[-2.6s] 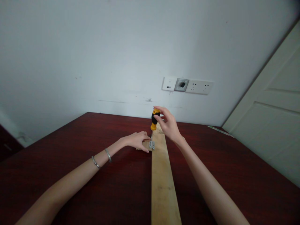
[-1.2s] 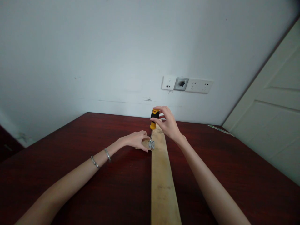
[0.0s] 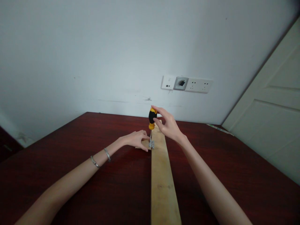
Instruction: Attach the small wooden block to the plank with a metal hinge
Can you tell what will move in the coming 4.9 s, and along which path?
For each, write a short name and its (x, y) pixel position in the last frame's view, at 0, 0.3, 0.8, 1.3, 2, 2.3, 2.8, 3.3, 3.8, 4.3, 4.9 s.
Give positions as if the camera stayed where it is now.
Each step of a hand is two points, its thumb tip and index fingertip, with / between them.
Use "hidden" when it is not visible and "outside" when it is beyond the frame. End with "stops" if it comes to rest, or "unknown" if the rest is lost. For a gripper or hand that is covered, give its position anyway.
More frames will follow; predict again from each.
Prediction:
right hand: (154, 119)/(149, 107) (152, 120)/(151, 109) (152, 119)/(151, 108) (153, 117)/(153, 107) (156, 115)/(157, 104) (155, 116)/(156, 106) stops

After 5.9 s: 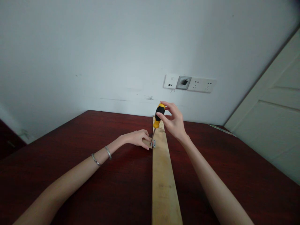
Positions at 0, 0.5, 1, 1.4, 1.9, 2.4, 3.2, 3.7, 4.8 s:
right hand: (158, 114)/(159, 103) (158, 115)/(158, 104) (158, 114)/(158, 104) (159, 114)/(159, 103) (155, 116)/(156, 106) (157, 117)/(153, 105) (155, 120)/(153, 111) stops

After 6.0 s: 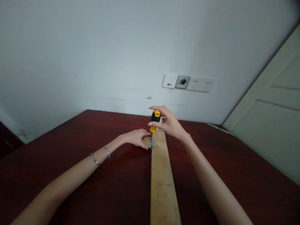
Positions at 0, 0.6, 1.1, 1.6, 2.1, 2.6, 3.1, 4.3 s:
yellow and black screwdriver: (154, 127) (155, 125) (168, 127) (169, 132) (166, 132) (170, 130) (174, 127) (163, 115)
long wooden plank: (161, 169) (161, 169) (161, 169) (161, 169) (160, 164) stops
left hand: (148, 149)/(151, 139) (148, 150)/(151, 138) (147, 151)/(151, 133) (151, 129)/(148, 132) (155, 132)/(152, 134) (155, 130)/(153, 132) (156, 128)/(156, 128) (156, 127)/(157, 125)
right hand: (150, 124)/(149, 110) (152, 120)/(153, 105) (168, 111)/(168, 113) (167, 120)/(167, 124) (164, 120)/(163, 122) (167, 117)/(166, 119) (170, 113)/(168, 115) (169, 106)/(172, 95)

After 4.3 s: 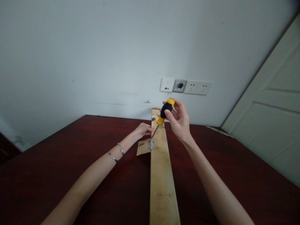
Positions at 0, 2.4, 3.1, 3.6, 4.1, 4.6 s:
yellow and black screwdriver: (161, 119) (158, 123) stops
right hand: (167, 111)/(170, 100) (159, 117)/(159, 103) (163, 114)/(157, 104) (162, 113)/(159, 108) (160, 115)/(158, 107) (162, 114)/(155, 106)

